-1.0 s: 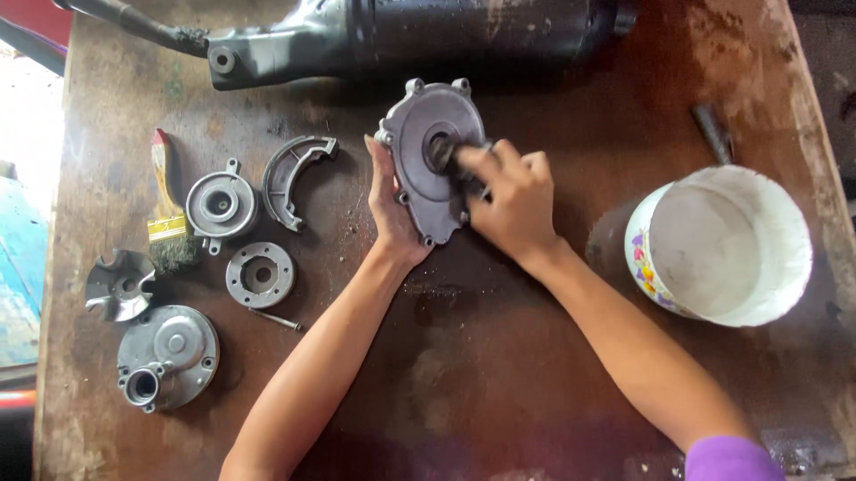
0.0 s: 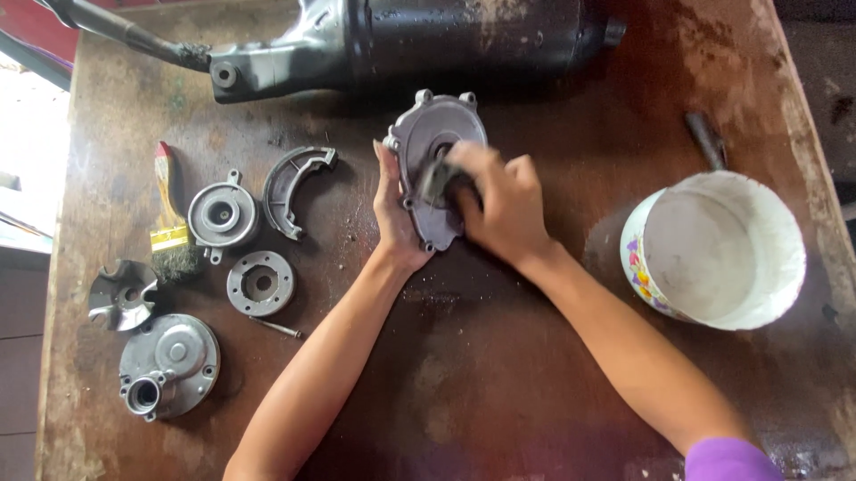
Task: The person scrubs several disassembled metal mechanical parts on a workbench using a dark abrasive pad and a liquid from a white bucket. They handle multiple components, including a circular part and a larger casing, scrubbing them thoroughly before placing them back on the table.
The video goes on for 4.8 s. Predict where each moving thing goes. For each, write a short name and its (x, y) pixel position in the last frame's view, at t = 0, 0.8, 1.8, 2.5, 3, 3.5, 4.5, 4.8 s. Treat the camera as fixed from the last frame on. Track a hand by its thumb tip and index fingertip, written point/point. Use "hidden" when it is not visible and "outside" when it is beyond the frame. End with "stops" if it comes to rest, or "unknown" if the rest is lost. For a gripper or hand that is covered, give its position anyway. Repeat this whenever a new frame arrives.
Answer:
gray metal casing cover with center hole: (437, 166) (465, 181) (464, 177) (434, 169) (458, 171) (460, 181) (427, 163) (427, 158)
dark abrasive scrubbing pad: (441, 179) (461, 150) (591, 162) (430, 175) (436, 180) (448, 163) (420, 194) (426, 172)
left hand: (371, 148)/(444, 140) (400, 160)/(466, 154) (391, 153)/(461, 136) (366, 151)/(438, 146) (395, 140)/(459, 136) (399, 152)/(453, 129) (351, 151)/(426, 134) (356, 154)/(436, 135)
right hand: (451, 198)/(440, 183) (459, 171)/(462, 164) (607, 188)/(614, 172) (452, 182)/(443, 167) (448, 179)/(445, 156) (460, 159)/(463, 137) (466, 186)/(456, 182) (445, 191)/(438, 181)

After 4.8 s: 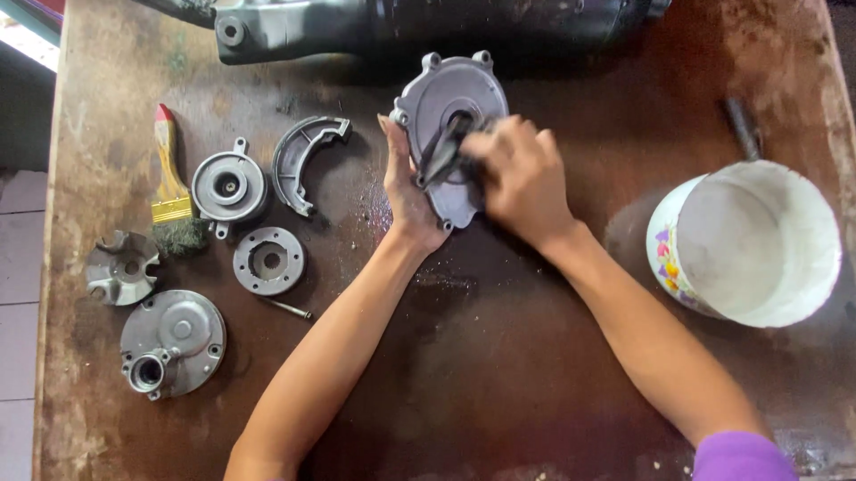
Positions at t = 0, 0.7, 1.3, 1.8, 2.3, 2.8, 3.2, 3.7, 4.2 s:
gray metal casing cover with center hole: (452, 136) (462, 140) (460, 141) (439, 137) (446, 138) (454, 142) (456, 147) (477, 155) (471, 151)
dark abrasive scrubbing pad: (451, 151) (452, 161) (478, 135) (448, 140) (456, 170) (467, 140) (479, 138) (497, 124) (494, 132)
left hand: (376, 129)/(461, 112) (388, 124)/(466, 122) (392, 123)/(469, 119) (363, 124)/(438, 107) (369, 123)/(447, 111) (380, 128)/(462, 123) (385, 131)/(459, 120) (412, 137)/(480, 125) (412, 131)/(482, 144)
right hand: (468, 173)/(464, 162) (461, 183)/(469, 164) (471, 164)/(483, 138) (446, 198)/(434, 169) (449, 189)/(448, 163) (462, 189)/(463, 159) (486, 156)/(488, 119) (490, 142)/(505, 99) (490, 145)/(499, 113)

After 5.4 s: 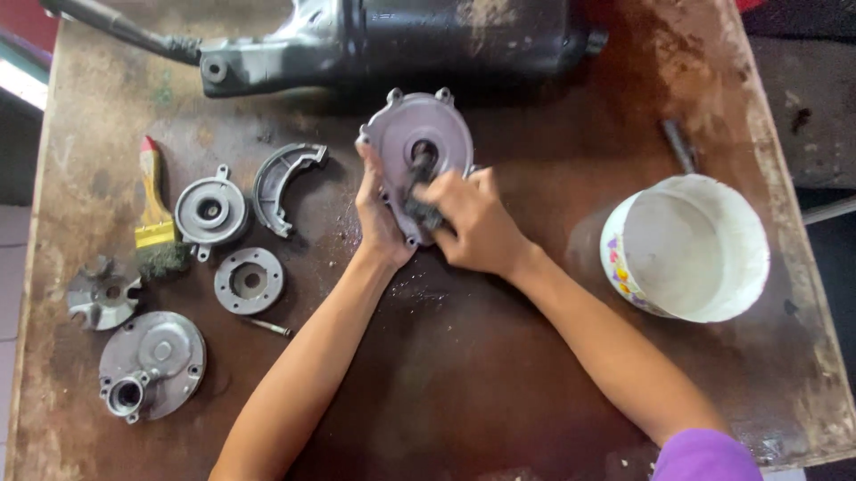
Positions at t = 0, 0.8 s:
gray metal casing cover with center hole: (417, 162) (635, 111)
dark abrasive scrubbing pad: (425, 200) (699, 114)
left hand: (353, 146)/(409, 126) (640, 59)/(622, 55)
right hand: (439, 205)/(427, 179) (690, 106)/(685, 105)

